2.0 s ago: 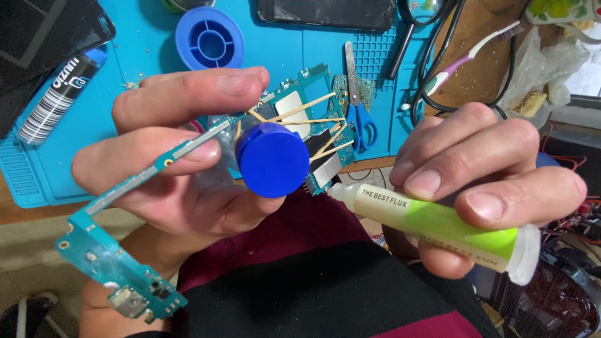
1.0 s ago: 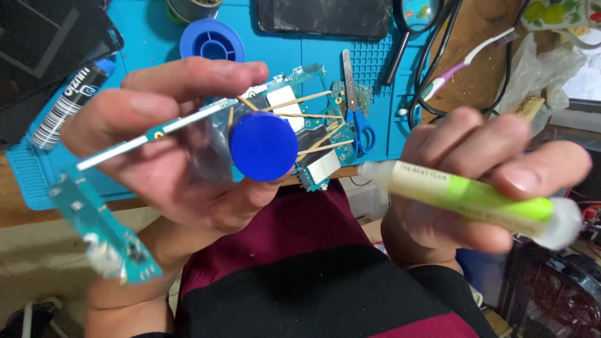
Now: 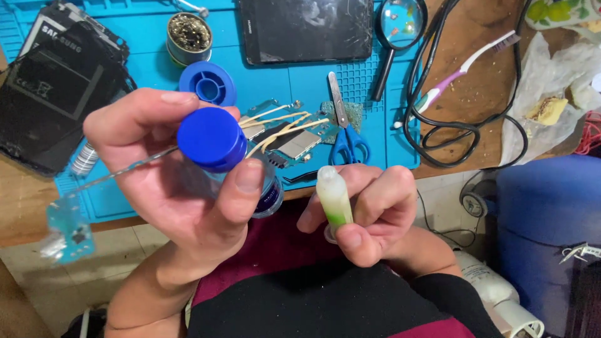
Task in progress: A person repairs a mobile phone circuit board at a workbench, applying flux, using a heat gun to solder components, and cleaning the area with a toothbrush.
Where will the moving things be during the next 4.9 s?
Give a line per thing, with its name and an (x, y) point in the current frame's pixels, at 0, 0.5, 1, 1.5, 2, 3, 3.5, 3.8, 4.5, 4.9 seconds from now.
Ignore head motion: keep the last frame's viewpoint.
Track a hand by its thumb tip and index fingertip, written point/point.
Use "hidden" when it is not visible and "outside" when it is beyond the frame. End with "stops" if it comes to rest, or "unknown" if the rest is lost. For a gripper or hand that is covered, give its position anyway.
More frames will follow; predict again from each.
blue-capped bottle with circuit board strapped on: (228, 155) (236, 142) (229, 145) (221, 153) (230, 160) (235, 159) (247, 159) (275, 168) (284, 149) (291, 146)
flux syringe with green label: (335, 202) (401, 201) (388, 182) (388, 189) (396, 191) (415, 194) (443, 134) (462, 126) (407, 140) (400, 137)
left hand: (252, 163)/(177, 109) (260, 147)/(184, 95) (263, 144)/(179, 100) (261, 152)/(172, 111) (267, 155)/(182, 118) (270, 152)/(193, 122) (281, 183)/(213, 124) (310, 188)/(244, 112) (303, 180)/(262, 114) (301, 177)/(259, 129)
right hand: (342, 229)/(363, 215) (383, 222)/(449, 205) (387, 208)/(421, 199) (389, 206)/(427, 209) (392, 209)/(433, 217) (433, 212)/(469, 185) (431, 143)/(469, 115) (455, 134)/(497, 102) (392, 147)/(413, 127) (388, 142)/(410, 126)

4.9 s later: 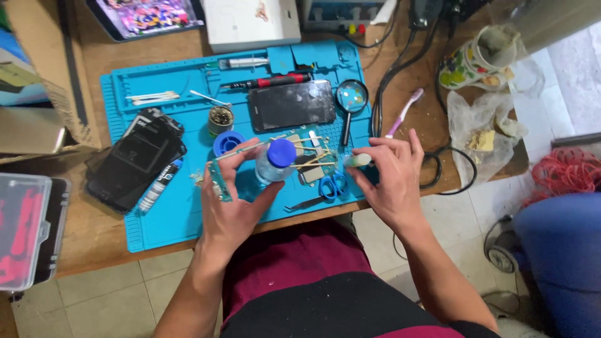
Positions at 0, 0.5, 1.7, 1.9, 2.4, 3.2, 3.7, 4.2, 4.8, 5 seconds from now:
blue-capped bottle with circuit board strapped on: (276, 161) (274, 164) (324, 163) (343, 137) (340, 116) (348, 101) (387, 92) (352, 99) (351, 97) (349, 118)
clear and black plastic tool case: (26, 230) (26, 230) (26, 230) (26, 230) (31, 230) (40, 231) (243, 164) (275, 150) (285, 158) (277, 159)
left hand: (286, 183)/(256, 151) (277, 188)/(255, 152) (234, 228)/(218, 174) (63, 228)/(9, 222) unknown
right hand: (350, 166)/(358, 151) (345, 175)/(373, 133) (304, 204)/(320, 152) (318, 186)/(334, 135) (323, 187)/(333, 122) (336, 185)/(349, 121) (362, 187)/(367, 111) (347, 186)/(354, 108) (325, 173)/(351, 96) (306, 194)/(335, 107)

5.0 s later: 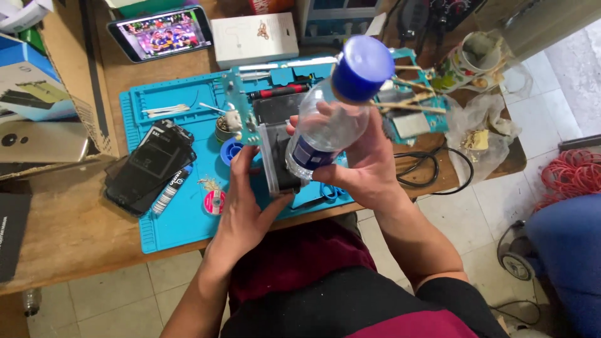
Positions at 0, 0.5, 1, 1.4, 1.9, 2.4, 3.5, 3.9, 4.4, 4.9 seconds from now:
blue-capped bottle with circuit board strapped on: (338, 111) (347, 109) (383, 97) (350, 98) (301, 118) (297, 145) (299, 186) (303, 175) (302, 158) (292, 183)
clear and black plastic tool case: (280, 160) (281, 159) (274, 171) (271, 172) (269, 183) (260, 182) (256, 189) (259, 186) stops
left hand: (293, 199)/(251, 142) (293, 202)/(249, 137) (279, 199)/(247, 151) (269, 170)/(275, 166) (280, 200)/(281, 182) (273, 199)/(256, 191) (273, 195)/(254, 170) (274, 196)/(249, 165) (275, 199)/(240, 165) (275, 196)/(247, 163)
right hand: (303, 179)/(325, 102) (320, 176)/(330, 104) (353, 167)/(360, 111) (331, 161)/(332, 110) (292, 174)/(291, 120) (289, 195)/(300, 145) (298, 215)/(281, 157) (311, 208)/(291, 148) (325, 224)/(299, 154) (292, 204)/(291, 149)

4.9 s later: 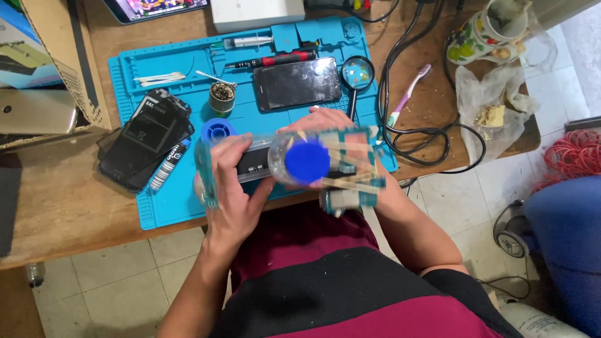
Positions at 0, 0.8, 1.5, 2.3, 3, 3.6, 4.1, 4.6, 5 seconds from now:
blue-capped bottle with circuit board strapped on: (297, 160) (346, 101) (299, 153) (330, 128) (337, 145) (336, 148) (325, 152) (350, 95) (372, 76)
clear and black plastic tool case: (263, 161) (282, 163) (269, 162) (283, 160) (278, 159) (279, 159) (280, 160) (275, 161) (288, 160)
left hand: (279, 173)/(249, 138) (269, 185)/(232, 136) (266, 187)/(231, 148) (264, 181)/(232, 146) (262, 185)/(231, 145) (261, 187)/(228, 143) (267, 184)/(229, 140) (270, 179)/(239, 141) (263, 171)/(254, 159)
right hand: (297, 182)/(296, 123) (298, 163)/(300, 105) (263, 162)/(269, 108) (297, 171)/(305, 113) (299, 175)/(297, 117) (291, 178)/(300, 109) (312, 168)/(300, 110) (309, 157)/(317, 95) (316, 150)/(325, 88)

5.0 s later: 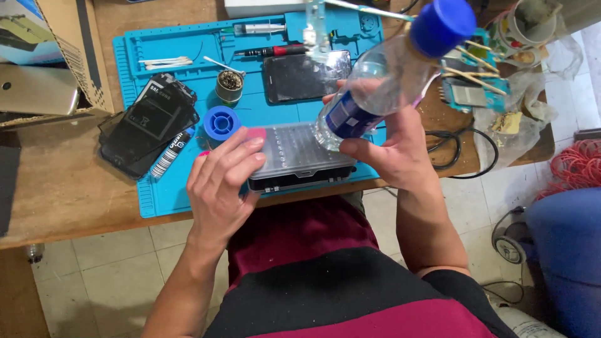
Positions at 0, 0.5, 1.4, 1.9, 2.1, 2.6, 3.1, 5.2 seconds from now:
blue-capped bottle with circuit board strapped on: (394, 75) (308, 124) (295, 147) (302, 143) (303, 137) (308, 138) stops
clear and black plastic tool case: (296, 155) (272, 158) (265, 163) (277, 149) stops
black curved tweezers: (322, 177) (322, 177) (322, 177) (322, 177) (322, 177) (322, 177) (322, 177) (307, 234)
left hand: (272, 168)/(264, 155) (261, 187)/(272, 148) (283, 166)/(270, 142) (274, 161)/(268, 162) (292, 181)/(280, 176) (299, 177)/(283, 186) (290, 170)/(339, 170) (338, 229)/(340, 226)
right hand: (330, 150)/(343, 84) (303, 167)/(309, 114) (307, 173)/(307, 116) (374, 170)/(385, 99) (370, 169)/(379, 103) (416, 143)/(419, 102) (541, 155)/(528, 158) outside

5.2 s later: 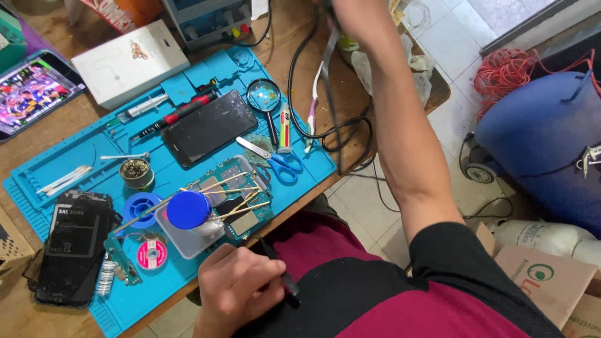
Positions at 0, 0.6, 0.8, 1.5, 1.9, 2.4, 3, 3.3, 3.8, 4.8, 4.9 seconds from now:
black curved tweezers: (279, 270) (261, 268) (254, 267) (225, 264) (229, 257) (225, 260) (218, 264) (213, 270) (206, 286) (203, 285) (199, 284)
black heat gun: (331, 11) (405, 118) (390, 157) (334, 208) (330, 212) (324, 215) (305, 231) (291, 235) (303, 233) (277, 251) (274, 250)
left hand: (281, 267)/(280, 265) (246, 271)/(225, 291) (216, 274)/(206, 282) (209, 268)/(204, 264) (175, 260)/(212, 262) (191, 260)/(215, 257) (194, 259)/(217, 258) (201, 262)/(216, 262) (190, 280)/(205, 279) (207, 283)/(208, 274) (198, 281)/(207, 272)
right hand: outside/(316, 2) (386, 167)/(384, 117) (356, 210)/(354, 183) (328, 238)/(317, 224) (327, 240)/(313, 224) (325, 241)/(311, 223) (309, 246)/(292, 229) (299, 251)/(277, 230) (297, 252)/(290, 244) (273, 273)/(277, 271) (271, 270)/(275, 270)

